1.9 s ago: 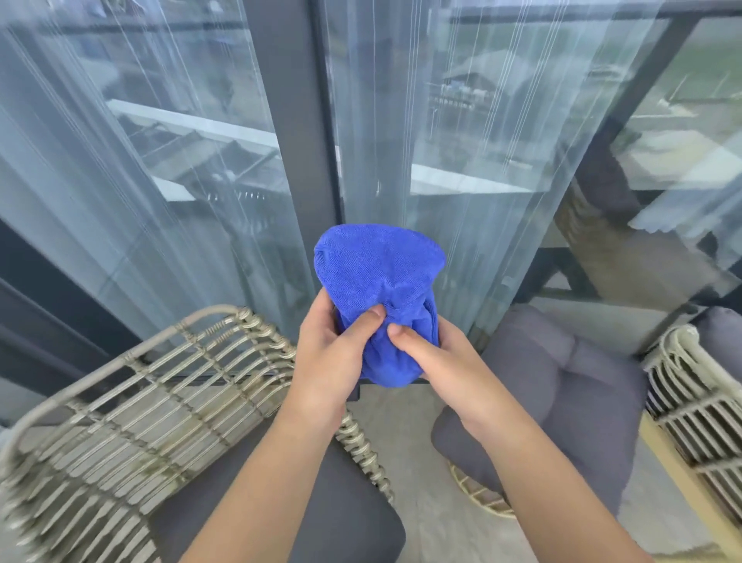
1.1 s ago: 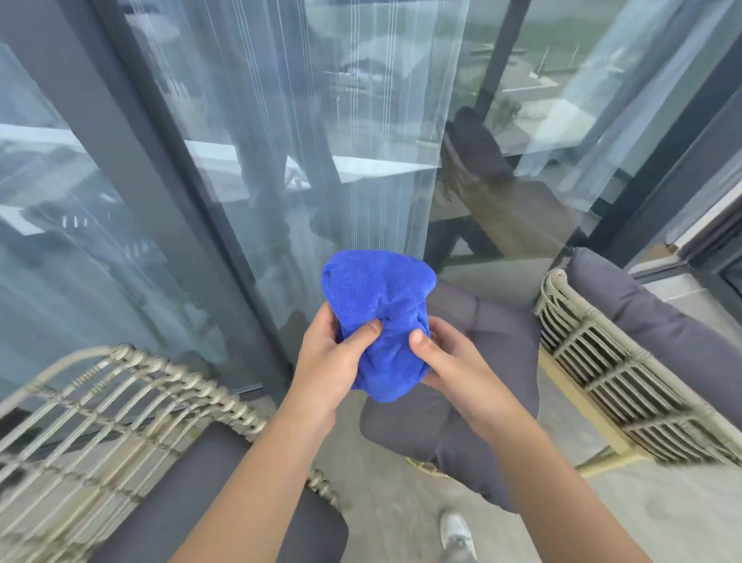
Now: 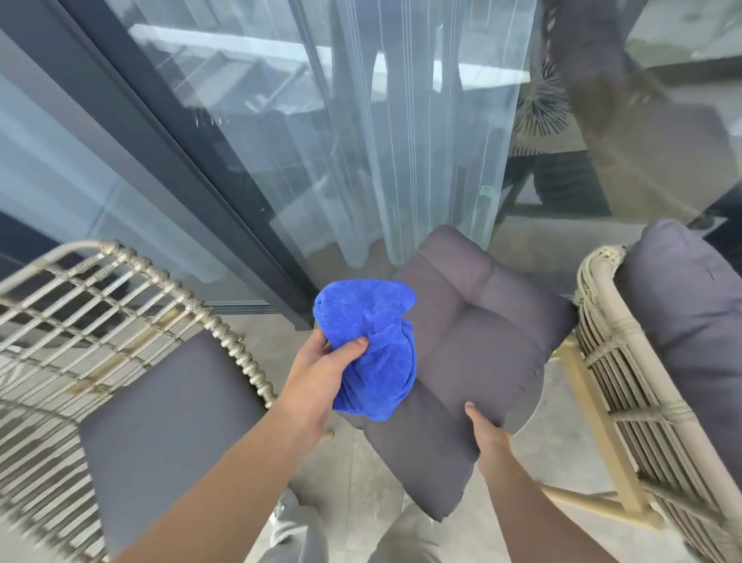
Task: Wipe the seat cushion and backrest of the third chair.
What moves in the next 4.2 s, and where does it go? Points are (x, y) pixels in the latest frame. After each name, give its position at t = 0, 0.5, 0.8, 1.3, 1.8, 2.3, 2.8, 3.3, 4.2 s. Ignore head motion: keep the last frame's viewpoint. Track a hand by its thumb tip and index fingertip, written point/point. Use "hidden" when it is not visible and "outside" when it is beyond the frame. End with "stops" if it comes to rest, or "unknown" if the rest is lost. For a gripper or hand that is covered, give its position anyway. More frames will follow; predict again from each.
blue cleaning cloth: (369, 342) (363, 357) (338, 364) (136, 380) outside outside outside outside outside
gray tufted back cushion: (450, 362) (448, 357) (438, 347) (284, 393) (50, 402) outside outside outside outside
left hand: (365, 341)/(364, 322) (359, 354)/(361, 336) (335, 362)/(335, 345) (113, 381)/(128, 367) outside outside outside outside outside
right hand: (463, 405)/(487, 427) (442, 394)/(461, 409) (430, 367)/(437, 374) (291, 366)/(309, 370) (21, 403)/(55, 399) outside outside outside outside

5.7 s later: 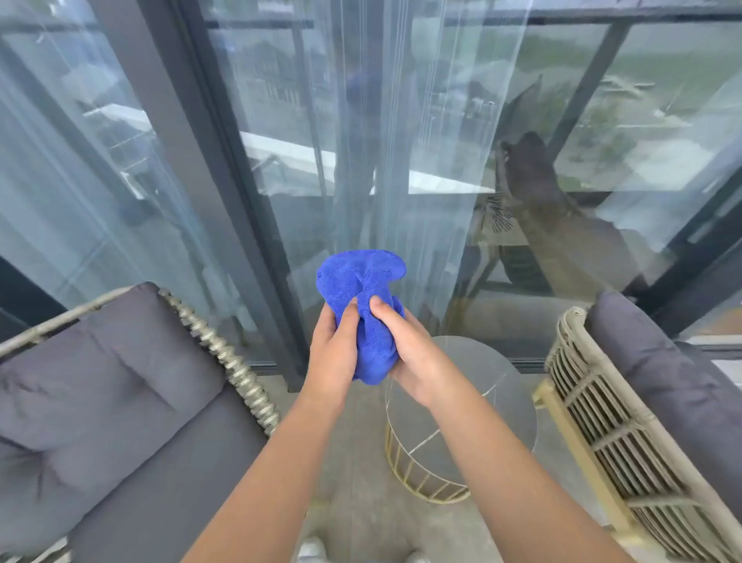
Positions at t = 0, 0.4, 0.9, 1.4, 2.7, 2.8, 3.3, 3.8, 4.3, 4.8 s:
blue cleaning cloth: (364, 304) (469, 312) (499, 289) (623, 312) outside outside outside outside outside outside
gray tufted back cushion: (675, 389) (675, 389) (675, 389) (675, 389) (719, 408) (709, 406) (719, 428) (723, 438) (713, 437) (739, 432)
left hand: (359, 301)/(368, 292) (457, 294)/(470, 301) (478, 261)/(480, 262) (608, 293)/(618, 286) outside outside (740, 378)/(689, 365) outside/(704, 414) outside/(719, 434) outside
right hand: (367, 301)/(354, 301) (464, 322)/(456, 310) (504, 287)/(492, 286) (636, 315)/(618, 312) outside outside outside outside outside outside

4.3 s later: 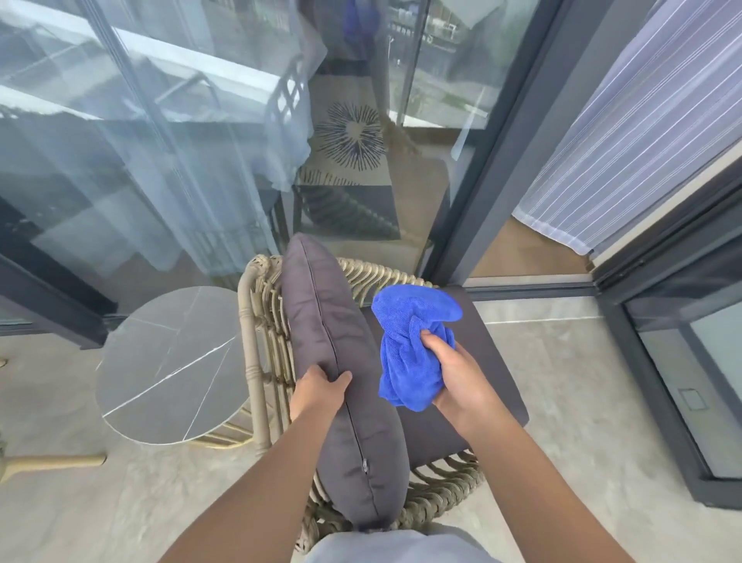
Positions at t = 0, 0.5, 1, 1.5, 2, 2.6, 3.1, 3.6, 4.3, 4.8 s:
blue cleaning cloth: (413, 341) (423, 320) (528, 303) (575, 295) (526, 296) (434, 322) (383, 289) (343, 311) (325, 312) (392, 289)
gray tufted back cushion: (345, 383) (353, 379) (458, 356) (499, 340) (458, 358) (393, 370) (397, 368) (389, 365) stops
left hand: (347, 371)/(327, 383) (349, 376)/(334, 381) (464, 339)/(460, 345) (497, 310)/(493, 314) (426, 340)/(424, 347) (340, 370)/(333, 377) (346, 354)/(323, 354) (330, 367)/(309, 351) (335, 362)/(317, 349) (333, 365)/(318, 348)
right hand: (418, 331)/(406, 330) (428, 310)/(412, 310) (535, 291)/(512, 296) (580, 286)/(563, 291) (527, 287)/(512, 289) (432, 316)/(427, 322) (392, 297)/(390, 277) (350, 335)/(355, 314) (321, 328)/(311, 297) (395, 295)/(387, 278)

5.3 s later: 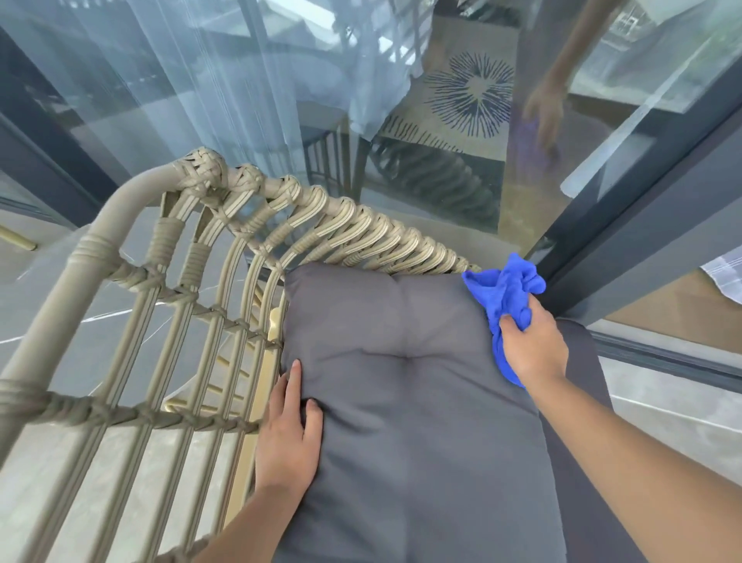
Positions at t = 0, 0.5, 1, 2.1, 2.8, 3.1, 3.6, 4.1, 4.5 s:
blue cleaning cloth: (508, 306) (336, 317) (363, 331) (490, 348) (313, 333) (313, 395) (332, 498) (417, 337) (399, 462)
left hand: (309, 399)/(294, 360) (308, 402)/(293, 363) (307, 402)/(292, 366) (306, 401)/(291, 364) (255, 362)/(284, 365) (263, 378)/(289, 382) (275, 445)/(285, 424) (340, 397)/(323, 372) (350, 391)/(327, 373)
right hand: (506, 318)/(505, 308) (313, 342)/(320, 298) (381, 357)/(353, 322) (480, 371)/(496, 348) (303, 361)/(294, 322) (309, 445)/(294, 399) (354, 549)/(327, 482) (412, 367)/(419, 321) (404, 527)/(388, 464)

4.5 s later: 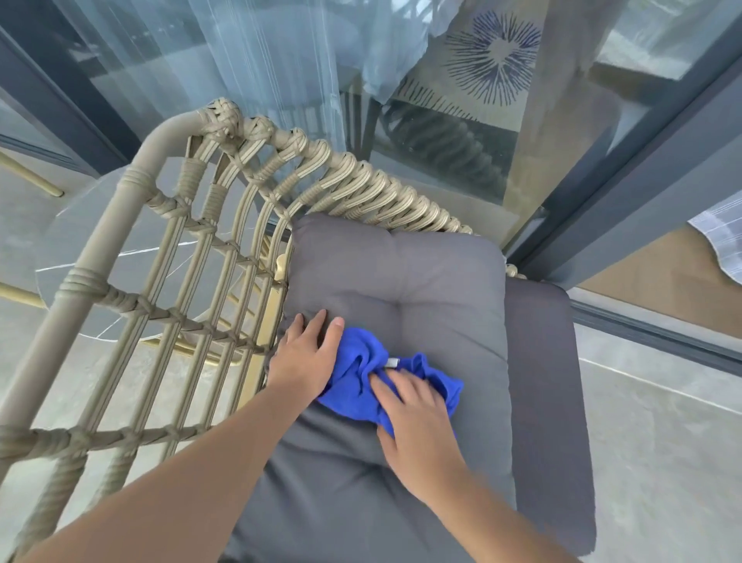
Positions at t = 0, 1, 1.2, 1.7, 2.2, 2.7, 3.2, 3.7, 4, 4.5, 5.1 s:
blue cleaning cloth: (380, 378) (476, 336) (473, 381) (457, 445) (247, 454) (326, 506) (455, 546) (333, 493) (405, 545) (479, 523) (470, 259)
left hand: (342, 317)/(326, 307) (378, 371)/(326, 313) (379, 370)/(325, 312) (346, 331)/(322, 312) (208, 412)/(213, 364) (200, 519)/(203, 455) (275, 513)/(271, 442) (293, 500)/(297, 427) (308, 490)/(298, 430) (358, 475)/(339, 414) (365, 371)/(332, 319)
right hand: (380, 427)/(371, 379) (478, 370)/(486, 337) (478, 415)/(485, 376) (471, 475)/(473, 424) (244, 478)/(214, 436) (396, 548)/(332, 506) outside/(452, 547) (367, 510)/(324, 474) outside/(404, 553) (517, 535)/(478, 487) (475, 271)/(481, 257)

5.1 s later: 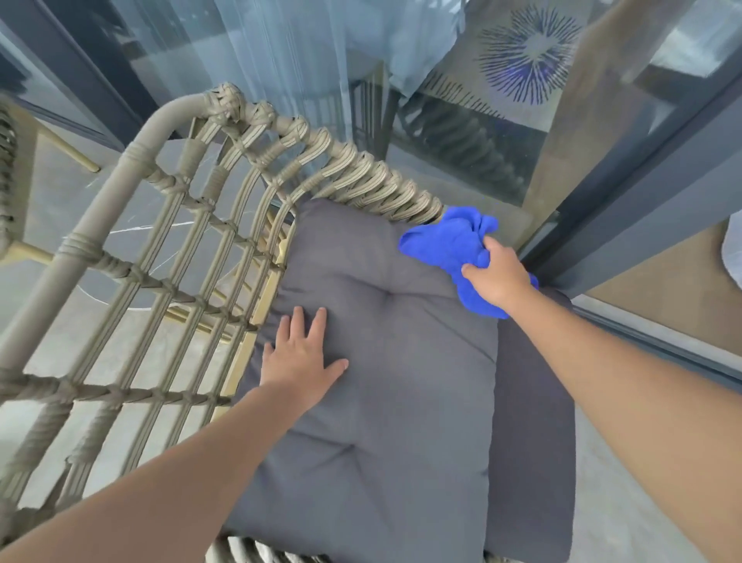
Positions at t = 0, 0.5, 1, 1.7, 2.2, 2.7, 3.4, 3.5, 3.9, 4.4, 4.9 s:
blue cleaning cloth: (464, 255) (443, 321) (420, 384) (342, 248) (296, 367) (317, 396) (430, 345) (454, 326) outside hidden hidden
gray tufted back cushion: (369, 377) (369, 377) (369, 377) (369, 377) (369, 377) (371, 375) (397, 356) (399, 337) (321, 195) hidden hidden
left hand: (346, 355)/(319, 302) (344, 357)/(320, 306) (341, 354)/(316, 304) (262, 340)/(247, 328) (252, 346)/(262, 352) (284, 368)/(260, 374) (362, 337)/(333, 388) (361, 319)/(330, 377) unknown
right hand: (467, 268)/(475, 255) (442, 366)/(454, 329) (448, 418)/(440, 372) (341, 276)/(346, 235) (310, 417)/(295, 365) (340, 421)/(330, 370) (461, 374)/(459, 324) (492, 360)/(497, 295) outside unknown

